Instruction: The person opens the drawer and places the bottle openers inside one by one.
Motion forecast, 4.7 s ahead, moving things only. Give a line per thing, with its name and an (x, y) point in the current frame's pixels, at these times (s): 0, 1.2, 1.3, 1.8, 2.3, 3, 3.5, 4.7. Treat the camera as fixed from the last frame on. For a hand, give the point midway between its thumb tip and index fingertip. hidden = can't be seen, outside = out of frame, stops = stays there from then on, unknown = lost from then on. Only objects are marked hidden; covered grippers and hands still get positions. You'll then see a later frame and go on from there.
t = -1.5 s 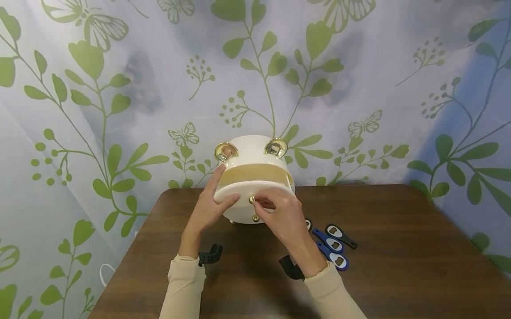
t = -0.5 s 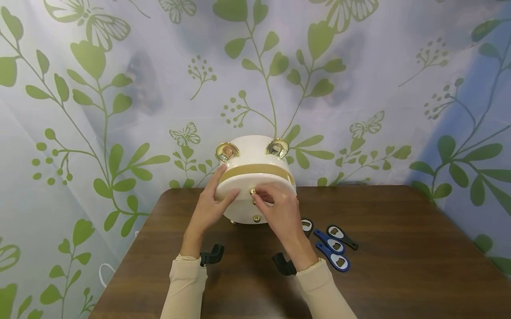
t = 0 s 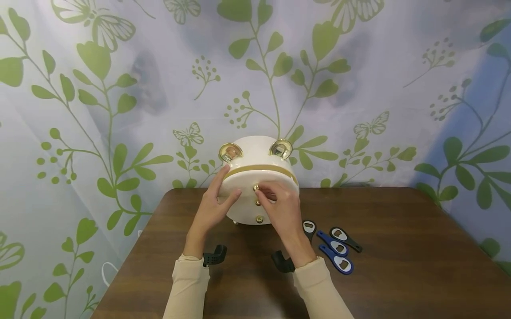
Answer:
right hand: (260, 190) (259, 182) (259, 183) (260, 191) (261, 200) (260, 204) (261, 206) (262, 217)

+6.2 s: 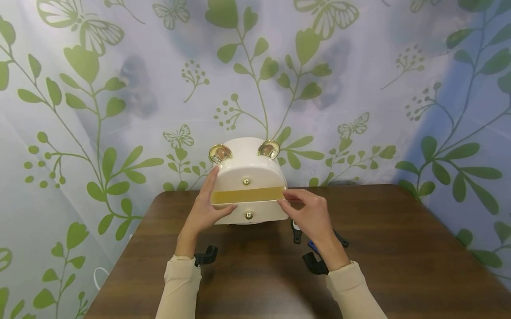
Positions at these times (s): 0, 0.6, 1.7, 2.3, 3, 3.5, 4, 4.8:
blue bottle opener: (320, 239) (320, 239) (320, 239) (319, 239) (318, 239) (316, 233) (315, 223) (306, 205)
right hand: (284, 199) (306, 194) (314, 222) (313, 231) (312, 234) (311, 227) (306, 212) (301, 199)

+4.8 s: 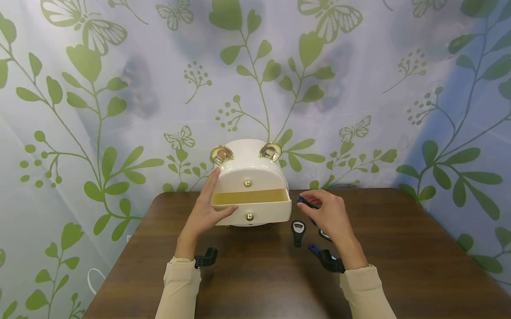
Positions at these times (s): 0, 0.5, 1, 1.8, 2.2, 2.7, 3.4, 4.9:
blue bottle opener: (309, 207) (301, 202) (294, 200) (286, 201) (281, 199) (275, 198) (267, 195) (255, 189)
right hand: (303, 201) (295, 198) (287, 196) (277, 198) (274, 198) (269, 196) (261, 194) (247, 186)

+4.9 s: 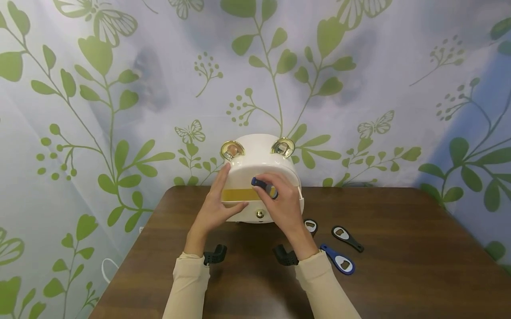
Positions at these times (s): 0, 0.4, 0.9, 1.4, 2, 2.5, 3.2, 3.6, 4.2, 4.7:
blue bottle opener: (339, 261) (339, 261) (339, 261) (339, 261) (339, 261) (339, 261) (339, 261) (339, 261) (339, 261) (348, 271)
right hand: (258, 184) (262, 184) (265, 185) (275, 187) (299, 189) (312, 195) (328, 210) (327, 222) (327, 243) (329, 253)

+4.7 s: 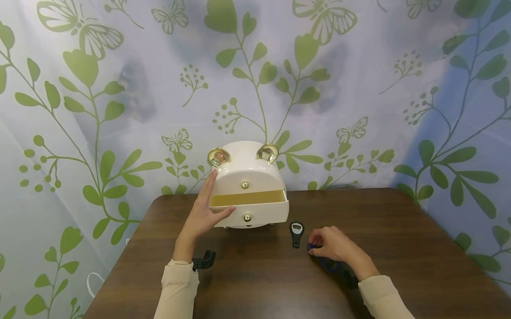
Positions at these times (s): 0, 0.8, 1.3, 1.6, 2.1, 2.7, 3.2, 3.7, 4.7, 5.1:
blue bottle opener: (323, 258) (320, 255) (317, 252) (315, 245) (311, 235) (308, 225) (305, 216) (301, 208) (287, 195) (284, 190)
right hand: (314, 251) (320, 256) (318, 253) (315, 246) (311, 239) (309, 228) (307, 219) (303, 210) (295, 197) (294, 193)

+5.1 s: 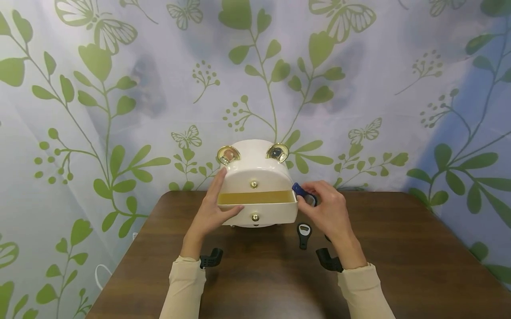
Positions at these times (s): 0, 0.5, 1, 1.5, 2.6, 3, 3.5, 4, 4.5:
blue bottle opener: (304, 194) (300, 190) (294, 189) (288, 188) (281, 186) (279, 188) hidden hidden hidden
right hand: (304, 194) (301, 190) (296, 188) (289, 185) (283, 186) (281, 187) (279, 190) (270, 197) (264, 207)

